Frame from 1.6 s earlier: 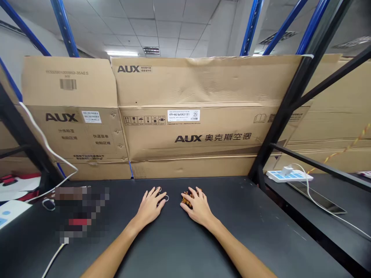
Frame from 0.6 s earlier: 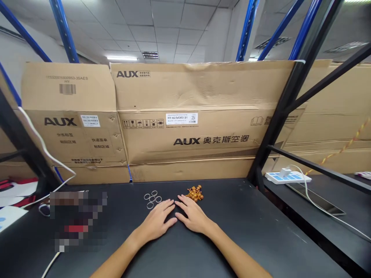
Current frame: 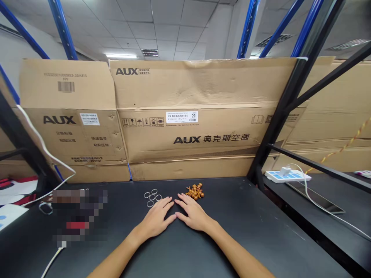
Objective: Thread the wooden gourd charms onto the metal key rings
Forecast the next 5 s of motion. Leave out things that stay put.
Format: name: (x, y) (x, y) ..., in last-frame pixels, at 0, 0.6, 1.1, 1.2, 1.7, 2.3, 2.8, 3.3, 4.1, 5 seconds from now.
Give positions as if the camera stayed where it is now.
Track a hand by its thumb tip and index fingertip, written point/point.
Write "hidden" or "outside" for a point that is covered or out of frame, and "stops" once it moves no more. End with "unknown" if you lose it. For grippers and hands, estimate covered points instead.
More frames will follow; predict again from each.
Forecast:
metal key ring: (158, 198) (158, 198) (164, 200) (165, 201) (171, 204) (171, 209) stops
wooden gourd charm: hidden hidden hidden hidden (182, 201) (181, 201) (181, 206) (181, 208) (180, 209) (177, 211)
left hand: (175, 216)/(175, 202) (174, 216)/(176, 202) (173, 213)/(170, 199) (173, 212)/(169, 199) (172, 214)/(178, 208) (172, 211)/(173, 210) (173, 212)/(175, 212) (173, 210)/(175, 214) (172, 208)/(174, 213) (172, 207)/(173, 213)
right hand: (177, 214)/(175, 200) (178, 214)/(175, 201) (182, 204)/(178, 199) (187, 199)/(183, 194) (185, 204)/(178, 199) (183, 203)/(180, 205) (182, 206)/(179, 209) (181, 209)/(179, 210) (179, 210)/(178, 210) (178, 210)/(176, 214)

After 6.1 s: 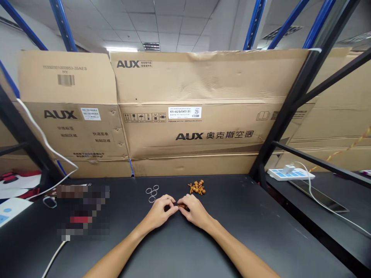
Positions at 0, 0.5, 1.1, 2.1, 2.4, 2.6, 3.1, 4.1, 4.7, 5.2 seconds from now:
metal key ring: (175, 205) (175, 206) (176, 205) (175, 207) (176, 206) (176, 207) (176, 206) (173, 196) (177, 177) (177, 177)
wooden gourd charm: (182, 206) (182, 208) (183, 206) (182, 208) (183, 206) (183, 208) (183, 206) (181, 195) (183, 178) (183, 178)
left hand: (177, 206)/(174, 213) (176, 208)/(174, 214) (177, 210)/(176, 215) (176, 211)/(176, 214) (175, 208)/(177, 212) (176, 209)/(176, 213) (175, 207)/(176, 212) (175, 207)/(176, 205) (174, 208)/(175, 197) (174, 208)/(175, 197)
right hand: (181, 207)/(178, 207) (180, 208)/(179, 209) (181, 206)/(180, 208) (180, 208)/(179, 210) (181, 205)/(180, 207) (181, 207)/(179, 208) (181, 206)/(180, 208) (180, 207)/(179, 203) (179, 209)/(179, 194) unknown

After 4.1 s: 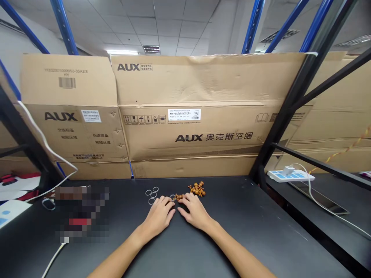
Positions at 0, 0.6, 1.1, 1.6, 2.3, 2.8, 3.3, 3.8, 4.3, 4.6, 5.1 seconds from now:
metal key ring: (173, 198) (176, 179) stops
metal key ring: (154, 195) (154, 195) (154, 195) (161, 197) (170, 201) (170, 203) stops
wooden gourd charm: (180, 197) (182, 180) stops
wooden gourd charm: hidden hidden hidden (190, 190) (180, 199) (181, 203) (181, 205) (179, 206) stops
left hand: (175, 209)/(176, 207) (174, 210)/(175, 199) (174, 209)/(174, 199) (174, 210)/(174, 198) (170, 205)/(175, 204) (170, 204)/(172, 208) (173, 205)/(174, 210) (174, 202)/(173, 212) stops
right hand: (180, 209)/(179, 205) (179, 211)/(179, 195) unknown

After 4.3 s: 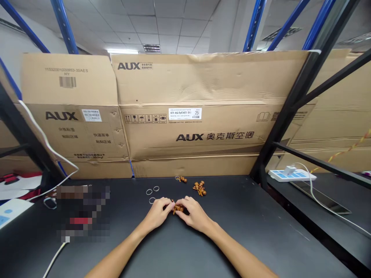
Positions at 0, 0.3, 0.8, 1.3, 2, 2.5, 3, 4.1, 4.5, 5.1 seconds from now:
right hand: (178, 211)/(176, 208) (178, 211)/(176, 207) (178, 210)/(176, 206) (178, 211)/(176, 209) (178, 211)/(175, 208) (178, 209)/(173, 204) (178, 210)/(173, 201) (180, 206)/(180, 208) (179, 206)/(178, 207) (180, 207)/(183, 211)

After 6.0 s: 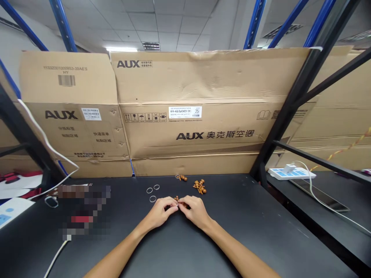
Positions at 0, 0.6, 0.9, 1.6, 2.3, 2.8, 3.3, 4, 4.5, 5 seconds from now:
metal key ring: (176, 203) (175, 202) (175, 204) (176, 206) (175, 204) (175, 203) (178, 180) stops
metal key ring: (157, 187) (157, 187) (157, 187) (157, 187) (157, 187) (157, 187) (157, 187) (157, 186) (169, 193) (172, 197)
wooden gourd charm: (181, 203) (181, 204) (181, 206) (182, 206) (182, 205) (184, 201) (184, 182) stops
wooden gourd charm: hidden hidden hidden hidden hidden hidden hidden (201, 189) (200, 188) (190, 191)
left hand: (178, 206)/(178, 212) (176, 206)/(176, 212) (178, 208)/(175, 215) (176, 209)/(176, 210) (175, 207)/(177, 211) (175, 207)/(175, 208) (175, 208)/(176, 196) (172, 203)/(164, 189) (173, 203)/(175, 199) (170, 202)/(176, 201)
right hand: (180, 203)/(178, 205) (180, 205)/(177, 204) (179, 208)/(177, 209) (181, 205)/(179, 207) (180, 204)/(179, 207) (182, 202)/(181, 198) (180, 206)/(178, 195) (180, 207)/(178, 195) (196, 192)/(194, 187) (191, 199)/(184, 194)

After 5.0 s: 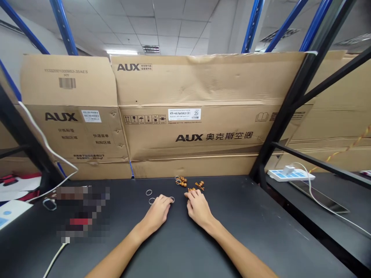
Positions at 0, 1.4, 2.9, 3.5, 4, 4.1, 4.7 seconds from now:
wooden gourd charm: (189, 193) (181, 206) stops
left hand: (170, 204)/(176, 203) (173, 204)/(173, 209) (176, 206)/(175, 214) (176, 207)/(175, 214) (176, 207)/(176, 213) (176, 208)/(176, 213) (177, 208)/(174, 217)
right hand: (191, 201)/(184, 195) (181, 206)/(179, 204) stops

